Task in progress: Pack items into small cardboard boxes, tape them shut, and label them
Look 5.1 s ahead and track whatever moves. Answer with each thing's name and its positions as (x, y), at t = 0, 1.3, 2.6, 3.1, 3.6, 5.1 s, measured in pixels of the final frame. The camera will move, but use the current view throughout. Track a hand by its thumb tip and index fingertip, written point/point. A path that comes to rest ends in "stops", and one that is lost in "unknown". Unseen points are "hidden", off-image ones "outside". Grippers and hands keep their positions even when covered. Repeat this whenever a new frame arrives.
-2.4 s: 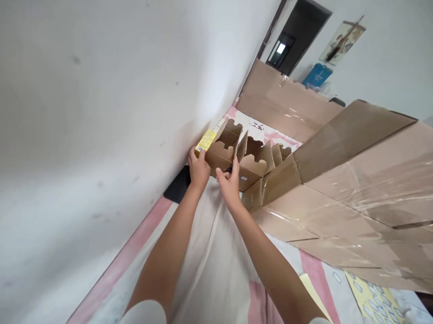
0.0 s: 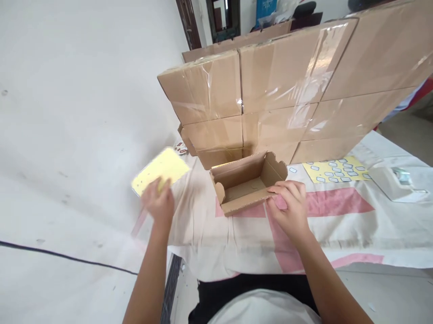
yellow paper sheet: (161, 173) (179, 180) (179, 180) (179, 180) (179, 180) hidden
small cardboard box: (248, 183) (265, 202) (262, 197) (279, 184) (292, 173) (292, 173)
yellow snack box: (222, 166) (245, 160) hidden hidden (261, 175) hidden
left hand: (170, 190)/(171, 184) (224, 175)/(206, 146) (237, 191)/(240, 182) (342, 220)/(354, 223) (397, 205)/(404, 204) (404, 202)/(400, 169)
right hand: (271, 195)/(268, 193) (286, 213)/(282, 209) (287, 189)/(281, 179) unknown

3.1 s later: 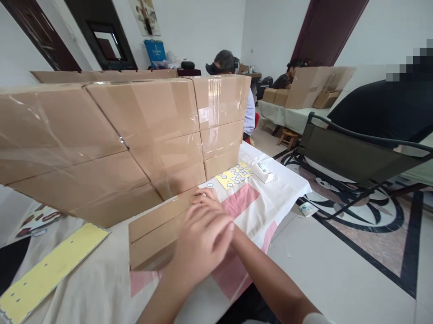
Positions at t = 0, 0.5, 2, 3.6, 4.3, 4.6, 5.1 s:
small cardboard box: (188, 211) (199, 193) stops
left hand: (231, 225)/(238, 223) (260, 189)/(263, 187) (267, 182)/(259, 163) stops

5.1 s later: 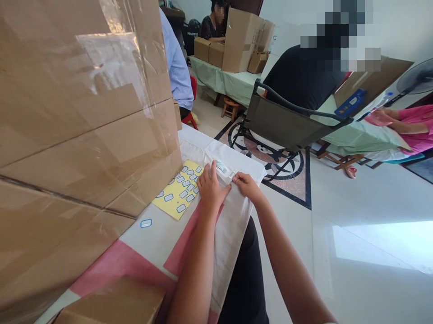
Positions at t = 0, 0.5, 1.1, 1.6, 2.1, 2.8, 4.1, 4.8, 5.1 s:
small cardboard box: (114, 304) (114, 304) (114, 304) (114, 304) (114, 304) (114, 304) outside outside outside
left hand: (227, 183)/(213, 162) (233, 183)/(220, 163) (230, 175)/(218, 164) stops

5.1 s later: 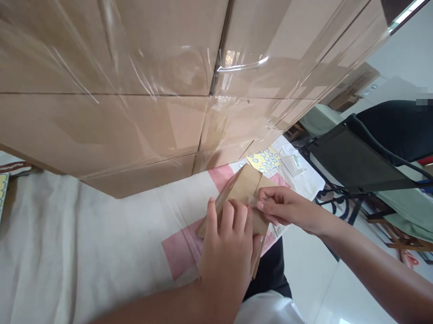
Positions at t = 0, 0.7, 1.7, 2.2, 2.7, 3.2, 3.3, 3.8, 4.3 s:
small cardboard box: (240, 212) (238, 214) (241, 213) (239, 214) (233, 216) (212, 217) (205, 221) (210, 222) (209, 224)
piece of clear tape: (253, 206) (249, 201) (246, 204) (246, 207) (252, 209) (240, 216) stops
left hand: (259, 230)/(247, 207) (256, 229)/(247, 203) (253, 228)/(244, 202) (253, 227)/(244, 200) (253, 228)/(251, 203) (232, 224)/(241, 206) (224, 224)/(236, 207) (233, 225)/(244, 212) (230, 221)/(244, 212)
right hand: (253, 206)/(271, 211) (246, 204)/(263, 209) (266, 215)/(250, 207) (274, 225)/(250, 209) (280, 227)/(258, 213) (277, 174)/(269, 173) (272, 166)/(265, 166) (261, 162)/(257, 162) (266, 159)/(264, 159)

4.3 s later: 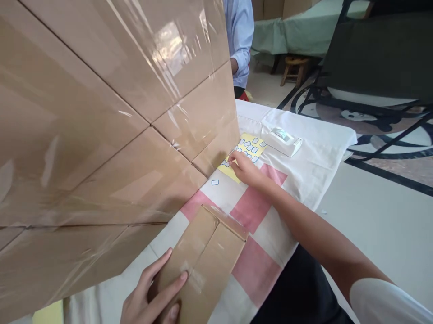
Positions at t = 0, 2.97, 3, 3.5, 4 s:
small cardboard box: (201, 265) (249, 227) (234, 240) (238, 240) (238, 241)
blue-edged label sticker: (231, 161) (260, 209) stops
right hand: (231, 163)/(229, 164) (245, 223)/(226, 210) (246, 224)/(226, 210) (254, 228)/(229, 213) (250, 223)/(232, 213)

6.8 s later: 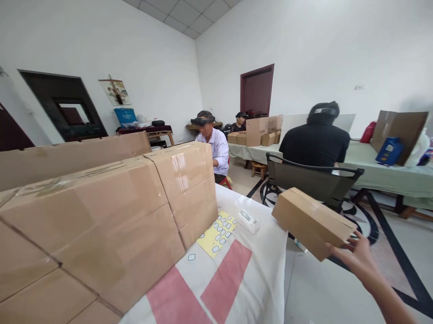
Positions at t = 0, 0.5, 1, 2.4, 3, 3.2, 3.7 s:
small cardboard box: (312, 223) (232, 186) (213, 195) hidden hidden hidden hidden
blue-edged label sticker: hidden (241, 192) (215, 198) hidden hidden hidden hidden
right hand: (324, 242)/(345, 227) (235, 193)/(246, 184) (190, 237)/(193, 237) outside outside unknown

